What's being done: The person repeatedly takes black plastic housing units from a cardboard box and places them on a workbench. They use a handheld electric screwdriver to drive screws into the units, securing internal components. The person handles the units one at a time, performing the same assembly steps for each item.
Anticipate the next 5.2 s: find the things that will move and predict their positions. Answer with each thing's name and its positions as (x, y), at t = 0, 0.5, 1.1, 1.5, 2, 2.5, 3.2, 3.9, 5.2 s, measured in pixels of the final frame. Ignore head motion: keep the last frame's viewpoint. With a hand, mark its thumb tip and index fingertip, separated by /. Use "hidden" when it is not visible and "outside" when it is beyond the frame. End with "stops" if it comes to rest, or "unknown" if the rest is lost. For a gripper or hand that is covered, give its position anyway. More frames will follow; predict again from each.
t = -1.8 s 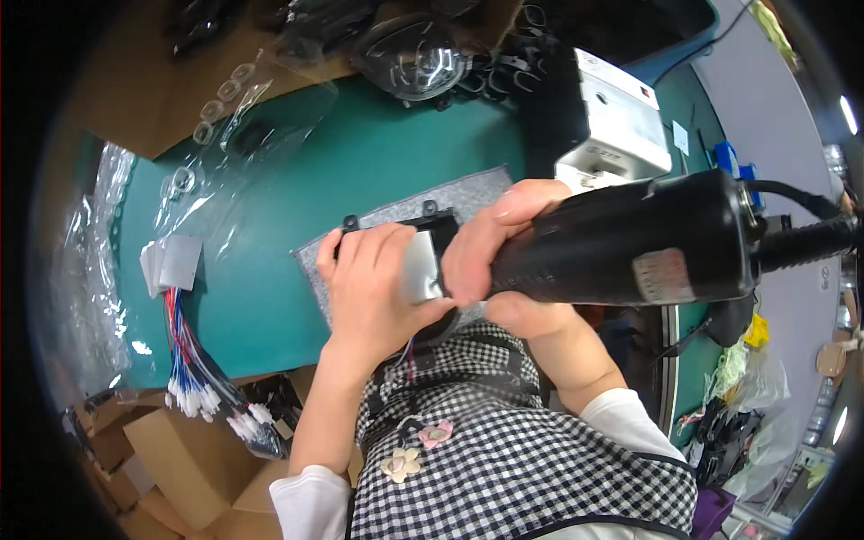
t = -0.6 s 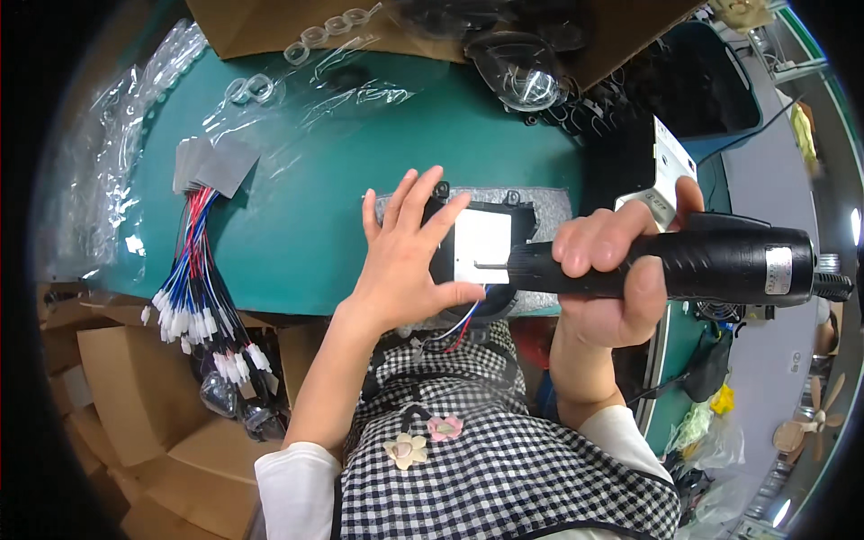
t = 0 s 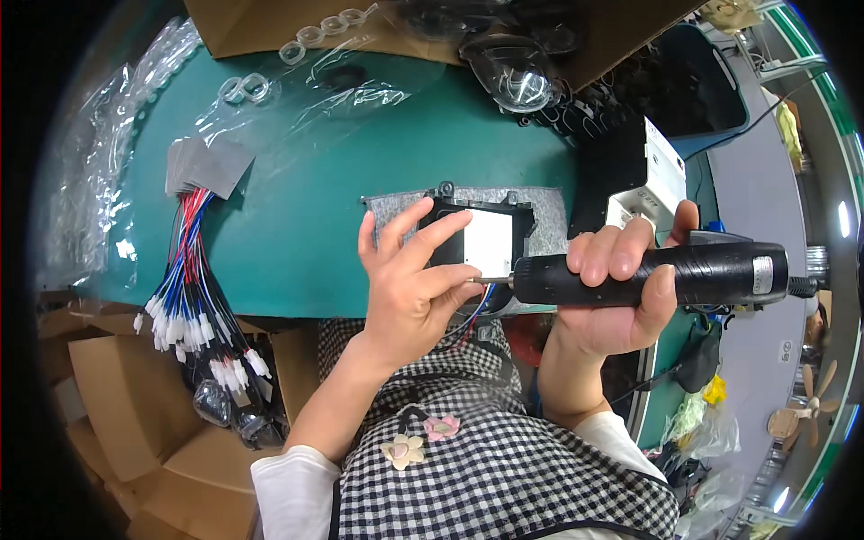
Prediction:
black electric screwdriver: (655, 275) (662, 280) (656, 251) (621, 215) (693, 223) (560, 120) (563, 208) (600, 212) (542, 237)
black plastic housing: (479, 250) (477, 248) (478, 247) (474, 252) (478, 253) (104, 342) hidden hidden hidden
black plastic housing: (510, 73) (510, 73) (510, 73) (510, 73) (510, 73) (510, 73) (510, 73) (484, 7) (460, 249)
black plastic ring: hidden hidden hidden hidden hidden hidden (537, 219) (560, 255) hidden
left hand: (478, 289)/(472, 281) (483, 295)/(484, 277) (479, 281)/(469, 207) (475, 290)/(464, 216) (464, 264)/(442, 190) (119, 365)/(119, 331) (107, 364)/(104, 354) (516, 54)/(519, 1) (191, 74)/(191, 68)
right hand: (678, 278)/(688, 190) (693, 279)/(698, 207) (625, 242)/(662, 163) (521, 254)/(567, 159) (669, 205)/(698, 153) (536, 123)/(539, 124) (542, 230)/(542, 218) (572, 259)/(580, 250) (541, 275)/(562, 244)

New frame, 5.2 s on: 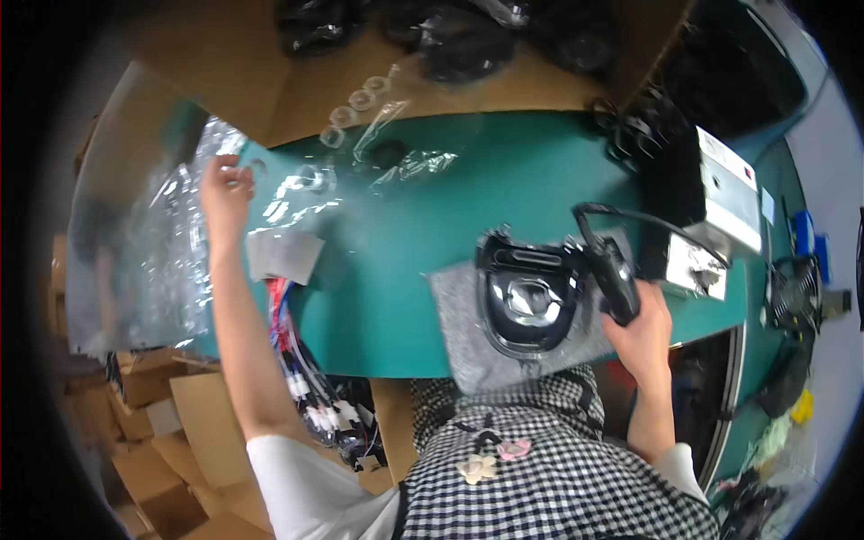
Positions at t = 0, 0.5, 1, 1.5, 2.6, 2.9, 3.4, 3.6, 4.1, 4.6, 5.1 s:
black electric screwdriver: (610, 277) (604, 267) (523, 286) (596, 285) (694, 349) (697, 362) (696, 371) (695, 356) (702, 348) (697, 359) (706, 354)
black plastic housing: (529, 297) (511, 291) (516, 309) (525, 306) stops
bundle of wired silver plates: (283, 258) (283, 258) (283, 258) (283, 258) (281, 257) (291, 253) (289, 265) (299, 257) (287, 250) (298, 261) (304, 254)
clear plastic bag: (367, 165) (367, 165) (367, 165) (367, 165) (367, 165) (367, 165) (378, 198) (389, 193) stops
small clear lens: (246, 173) (523, 297) (525, 301) (528, 306) stops
black plastic ring: hidden (602, 298) (571, 296) (529, 292) stops
left hand: (245, 173)/(243, 167) (516, 284)/(509, 280) (506, 321)/(491, 284) (526, 331)/(505, 283) (271, 271)/(253, 239) (291, 281)/(277, 232) (322, 267)/(319, 215) (292, 290)/(308, 225) (286, 288)/(251, 246) (327, 301)/(302, 291) (284, 212)/(270, 200)
right hand: (610, 317)/(631, 282) (605, 308)/(628, 277) (549, 329)/(559, 287) (574, 339)/(587, 281) (650, 333)/(702, 283) (667, 341)/(710, 300) (662, 354)/(703, 310) (649, 347)/(705, 290) (674, 336)/(710, 293) (668, 343)/(703, 302) (680, 341)/(710, 299)

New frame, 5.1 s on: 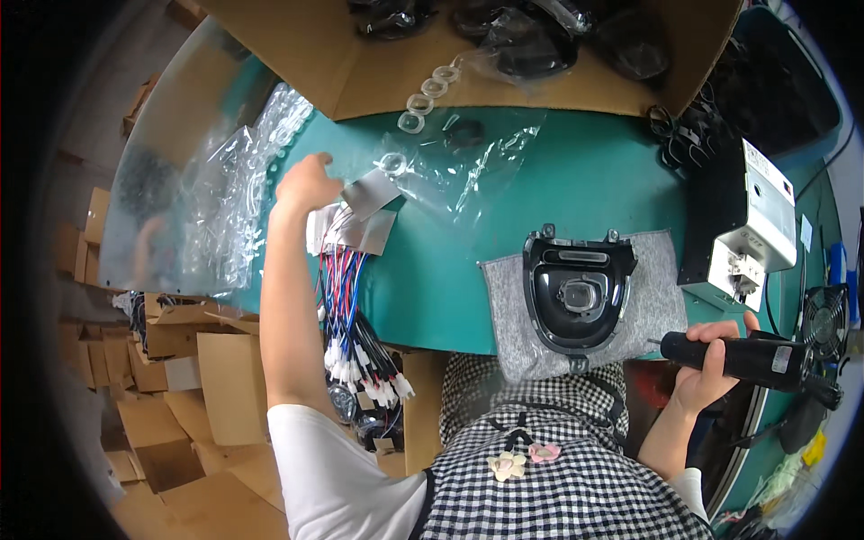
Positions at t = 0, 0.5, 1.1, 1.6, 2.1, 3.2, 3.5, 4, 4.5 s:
black electric screwdriver: (740, 359) (743, 345) (740, 345) (746, 353) (834, 360) (810, 308) (810, 325) (781, 305) (758, 263)
silver plate with wires: hidden hidden hidden hidden hidden (210, 179) (434, 328) (584, 283) (588, 286)
bundle of wired silver plates: (351, 227) (351, 227) (353, 230) (351, 239) (378, 239) (371, 241) stops
clear plastic bag: (459, 162) (423, 138) (431, 151) stops
left hand: (345, 184)/(330, 172) (380, 108)/(368, 102) (368, 211)/(367, 159) (423, 270)/(405, 227) (407, 271)/(451, 221) (241, 182)/(202, 150) (483, 398)/(411, 184) (588, 321)/(586, 248) (593, 321)/(592, 252)
right hand: (717, 341)/(747, 306) (728, 333)/(750, 301) (726, 327)/(750, 298) (723, 338)/(748, 303) (831, 333)/(859, 306) (796, 290)/(816, 254) (803, 314)/(821, 265) (735, 294)/(771, 226) (672, 271)/(710, 205)

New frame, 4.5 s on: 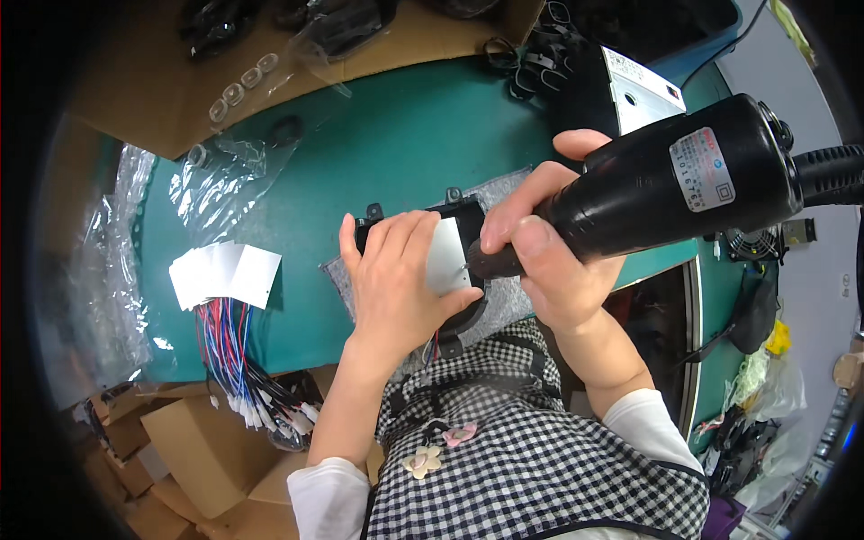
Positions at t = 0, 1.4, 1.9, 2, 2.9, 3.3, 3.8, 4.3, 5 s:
black electric screwdriver: (641, 189) (709, 278) (509, 233) (450, 241) (493, 76) (506, 84) (491, 174) (457, 184) (543, 208)
black plastic housing: (429, 267) (427, 268) (430, 266) (430, 265) (370, 274) (239, 456) hidden hidden hidden
black plastic housing: hidden hidden hidden hidden hidden hidden (336, 12) (354, 15) (434, 280)
silver plate with wires: (443, 256) (429, 252) (431, 253) (430, 253) (359, 260) hidden hidden hidden hidden
black plastic ring: hidden hidden hidden hidden hidden hidden (479, 201) (497, 215) (524, 236)
left hand: (462, 292)/(435, 220) (432, 292)/(390, 218) (443, 295)/(398, 224) (441, 296)/(398, 224) (378, 310)/(309, 237) (232, 462)/(232, 449) (146, 404)/(145, 394) (359, 52)/(352, 31) (382, 320)/(393, 316)
right hand: (505, 230)/(553, 129) (693, 292)/(724, 160) (401, 274)/(461, 123) (369, 297)/(412, 127) (471, 94)/(488, 93) (484, 103)/(499, 104) (499, 212)/(511, 176) (473, 217)/(484, 180) (533, 252)/(552, 221)

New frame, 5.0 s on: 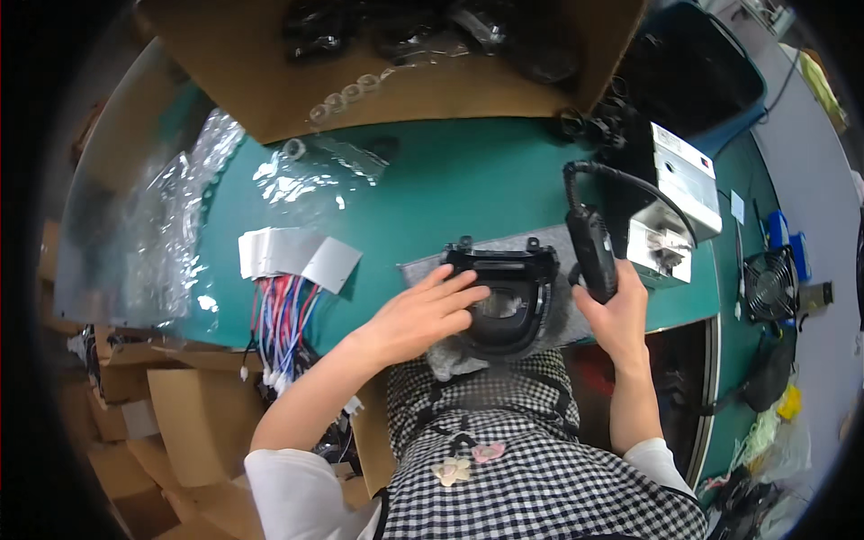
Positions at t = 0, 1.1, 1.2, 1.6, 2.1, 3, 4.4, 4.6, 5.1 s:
black electric screwdriver: (593, 254) (588, 258) (595, 259) (601, 277) (477, 287) (558, 293) (766, 269) (754, 274) (725, 274)
black plastic housing: (499, 297) (503, 300) (503, 300) (500, 303) (496, 311) (498, 303) (521, 303) (521, 303) (512, 299)
silver plate with wires: (331, 265) (331, 265) (331, 265) (331, 265) (331, 265) (331, 265) (317, 261) (435, 339) (507, 296)
small clear lens: hidden (372, 157) (466, 262) (509, 305) (507, 304) (504, 302) (522, 306) (522, 306) hidden
black plastic ring: (575, 275) (569, 280) (570, 280) (579, 302) (555, 299) (507, 290) (527, 294) (527, 294) hidden
left hand: (443, 328)/(455, 324) (380, 160)/(378, 141) (463, 259)/(458, 243) (493, 294)/(491, 287) (486, 337)/(469, 289) (504, 325)/(488, 294) (345, 316)/(307, 200) (462, 396)/(426, 288) (505, 331)/(503, 262)
right hand: (580, 289)/(599, 266) (576, 299)/(587, 283) (579, 296)/(589, 282) (577, 319)/(592, 291) (506, 322)/(514, 283) (535, 338)/(546, 304) (743, 247)/(772, 220) (711, 267)/(739, 198) (702, 275)/(718, 210)

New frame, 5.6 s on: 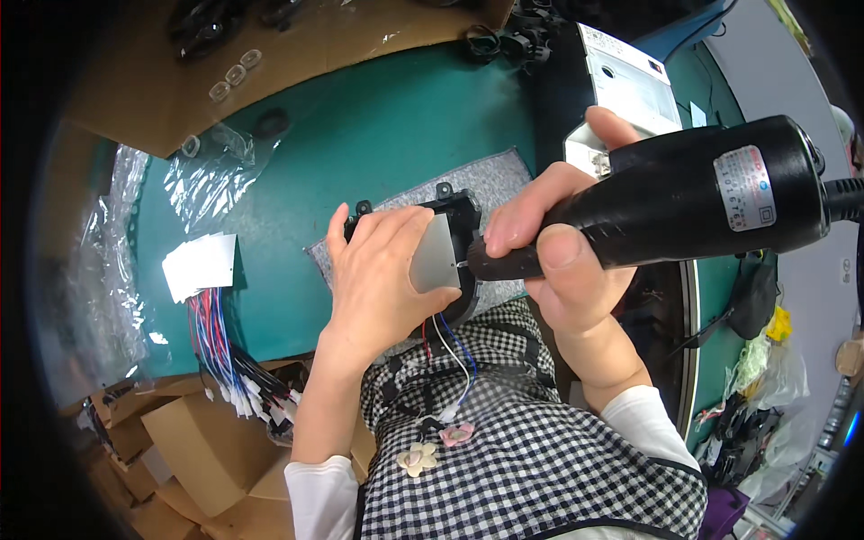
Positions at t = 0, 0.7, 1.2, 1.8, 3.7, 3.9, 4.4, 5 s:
black electric screwdriver: (655, 202) (620, 186) (687, 203) (737, 208) (456, 193) (479, 191) (475, 261) (713, 281)
black plastic housing: (421, 259) (416, 263) (439, 261) (444, 259) (439, 260) (439, 260) (441, 264) (449, 274)
silver plate with wires: (432, 254) (432, 255) (448, 258) (448, 252) (444, 255) (447, 253) (435, 260) (453, 266)
left hand: (439, 291)/(426, 219) (440, 288)/(428, 219) (450, 297)/(435, 214) (451, 291)/(405, 201) (459, 293)/(419, 224) (460, 297)/(418, 225) (455, 292)/(423, 224) (388, 247)/(367, 218)
right hand: (548, 236)/(594, 107) (461, 268)/(461, 134) (616, 212)/(639, 123) (714, 191)/(733, 133) (396, 308)/(375, 115) (407, 292)/(398, 108) (443, 377)/(359, 273) (738, 284)/(741, 195)

